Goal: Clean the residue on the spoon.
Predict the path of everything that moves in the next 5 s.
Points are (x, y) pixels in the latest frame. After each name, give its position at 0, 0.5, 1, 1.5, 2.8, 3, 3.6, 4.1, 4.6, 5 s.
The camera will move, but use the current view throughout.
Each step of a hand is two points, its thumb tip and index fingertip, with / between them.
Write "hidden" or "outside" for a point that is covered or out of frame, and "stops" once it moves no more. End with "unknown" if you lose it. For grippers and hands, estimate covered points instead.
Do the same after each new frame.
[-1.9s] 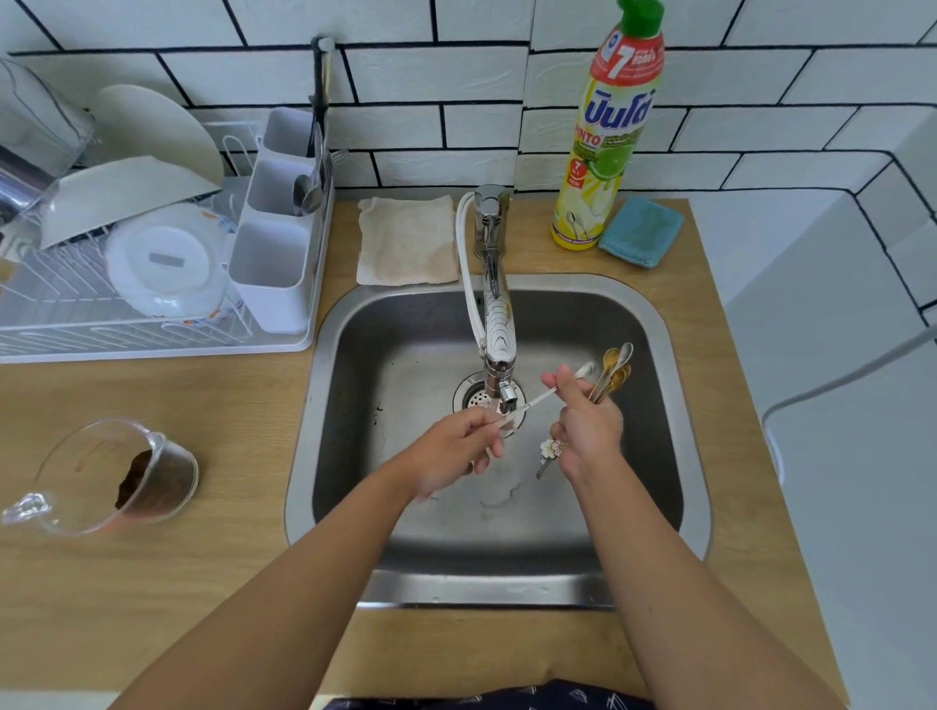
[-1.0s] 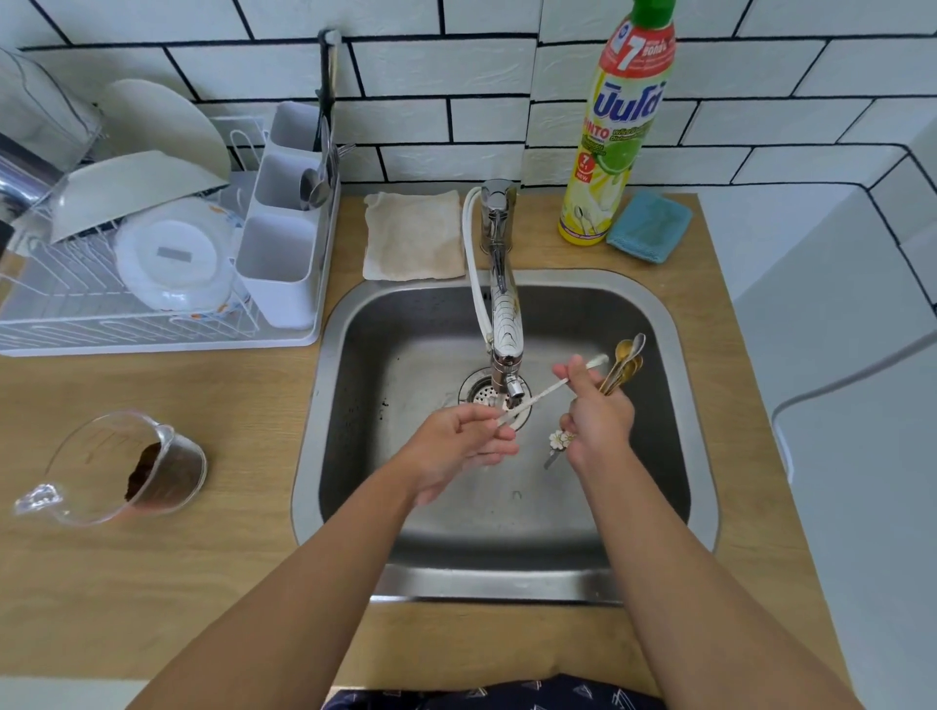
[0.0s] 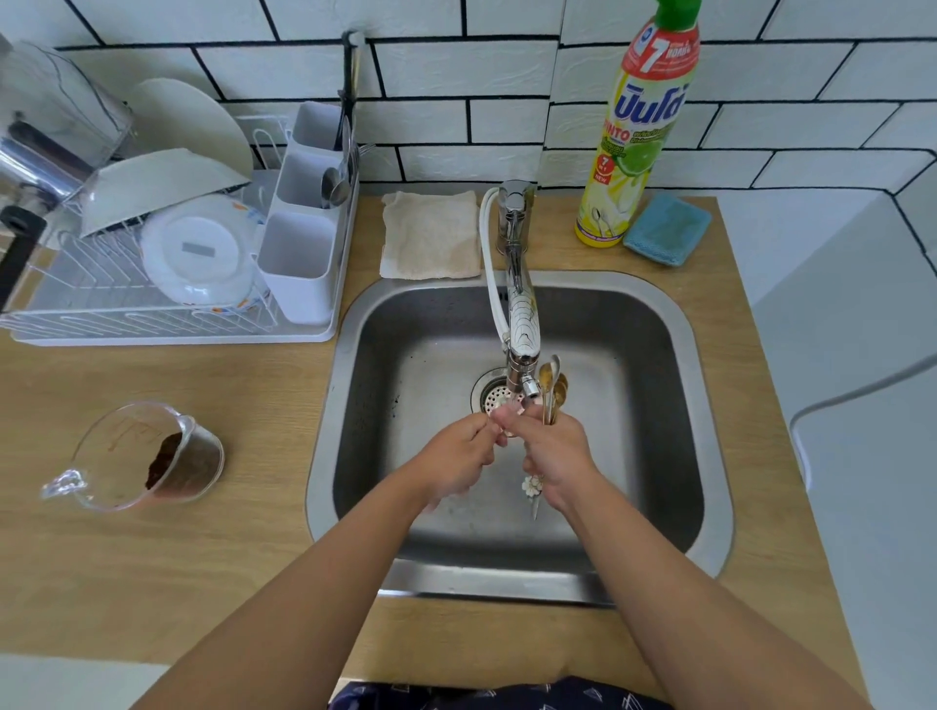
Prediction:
bunch of small gold and white spoons: (545, 422) (561, 401) (550, 408) (532, 436) (552, 411) (558, 415) (523, 417) (489, 436) (479, 440) (483, 444)
left hand: (494, 420)/(501, 445) (479, 436)/(485, 458) (479, 424)/(470, 459) (484, 435)/(471, 457) (521, 433)/(518, 443) (526, 430)/(508, 442) (523, 439)/(516, 456) (490, 456)/(479, 474) (492, 453)/(489, 464) (485, 442)/(492, 461)
right hand: (495, 413)/(510, 421) (530, 385)/(535, 387) (526, 390)/(519, 401) (487, 415)/(506, 403) (534, 381)/(525, 408) (551, 383)/(558, 412) (513, 381)/(504, 381) (511, 394)/(491, 386) (518, 401)/(498, 391) (512, 397)/(501, 390)

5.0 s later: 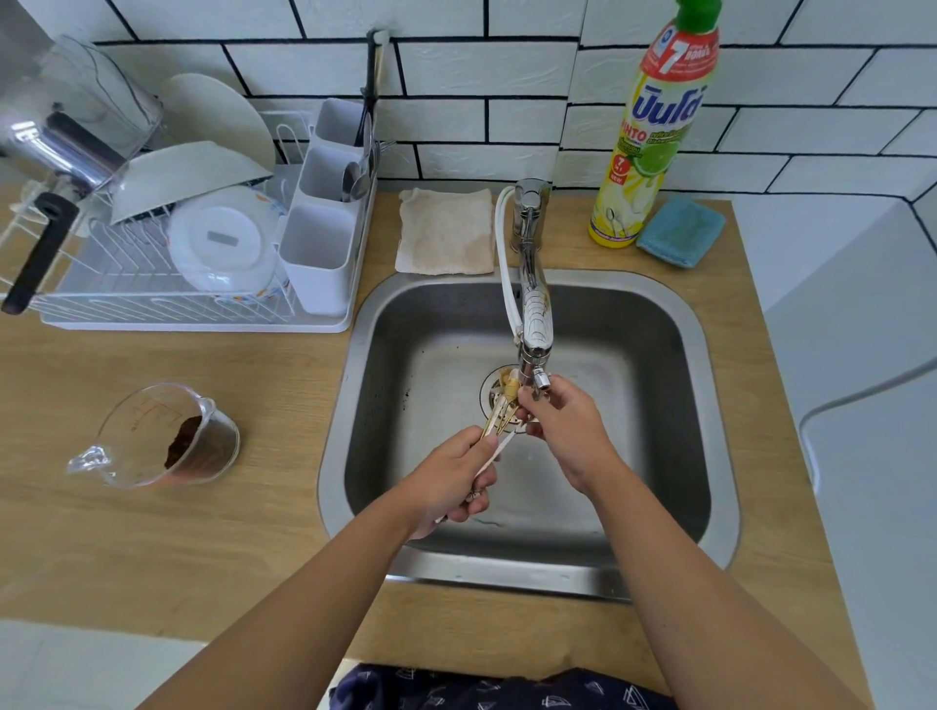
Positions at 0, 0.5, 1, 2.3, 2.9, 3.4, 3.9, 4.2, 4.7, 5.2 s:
bunch of small gold and white spoons: (492, 436) (495, 441) (494, 447) (485, 434) (564, 390) (525, 410) (446, 430) (429, 354) (433, 373) (422, 454)
left hand: (495, 434)/(501, 453) (498, 436)/(507, 451) (498, 441)/(510, 456) (484, 436)/(500, 450) (533, 389)/(537, 400) (520, 427)/(519, 436) (460, 435)/(458, 460) (436, 369)/(434, 398) (426, 395)/(421, 407) (403, 459)/(406, 452)
right hand: (522, 392)/(511, 384) (525, 401)/(519, 391) (521, 396)/(514, 406) (519, 383)/(503, 382) (591, 364)/(589, 357) (551, 380)/(552, 372) (518, 402)/(519, 396) (603, 359)/(621, 368) (584, 379)/(601, 391) (573, 453)/(576, 441)

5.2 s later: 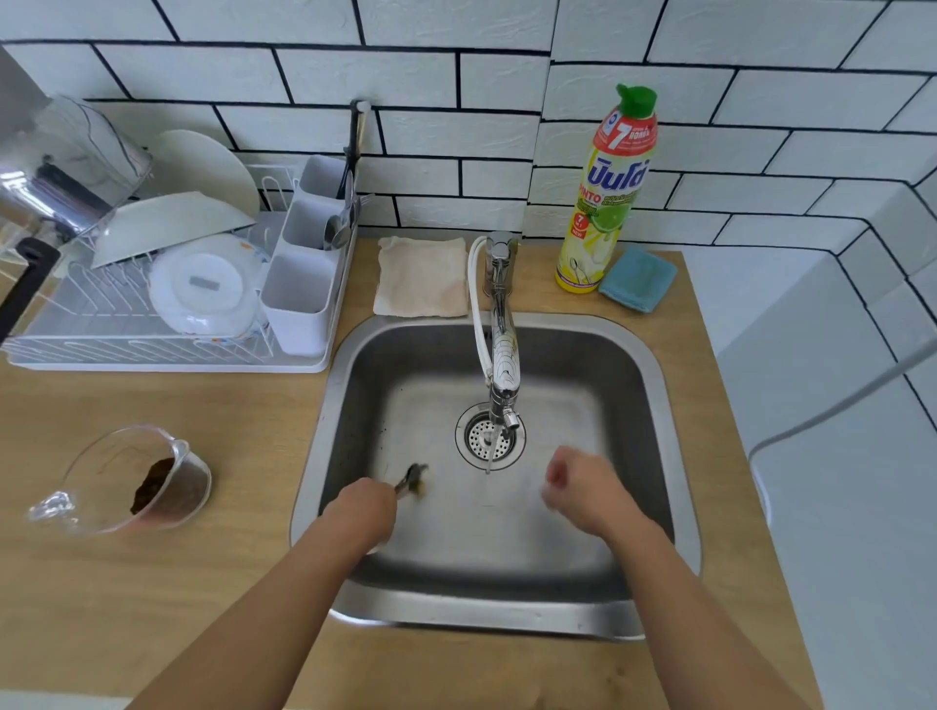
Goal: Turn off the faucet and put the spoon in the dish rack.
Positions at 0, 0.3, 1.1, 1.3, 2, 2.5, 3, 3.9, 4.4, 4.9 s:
bunch of small gold and white spoons: (397, 493) (389, 437) (398, 453) (393, 410) (406, 469) (401, 409) (479, 479) (537, 469) (570, 287) (323, 236)
left hand: (377, 499)/(381, 492) (367, 469)/(369, 456) (392, 467)/(383, 475) (394, 425)/(389, 444) (384, 504)/(385, 496) (397, 432)/(396, 452) (488, 501)/(481, 515) (435, 428)/(474, 440) (273, 271)/(326, 267) (231, 210)/(270, 237)
right hand: (544, 489)/(547, 477) (553, 342)/(547, 318) (542, 464)/(557, 465) (586, 425)/(598, 437) (544, 482)/(556, 455) (566, 439)/(573, 444) (488, 464)/(477, 478) (516, 455)/(487, 472) (539, 264)/(498, 293) (308, 228)/(306, 255)

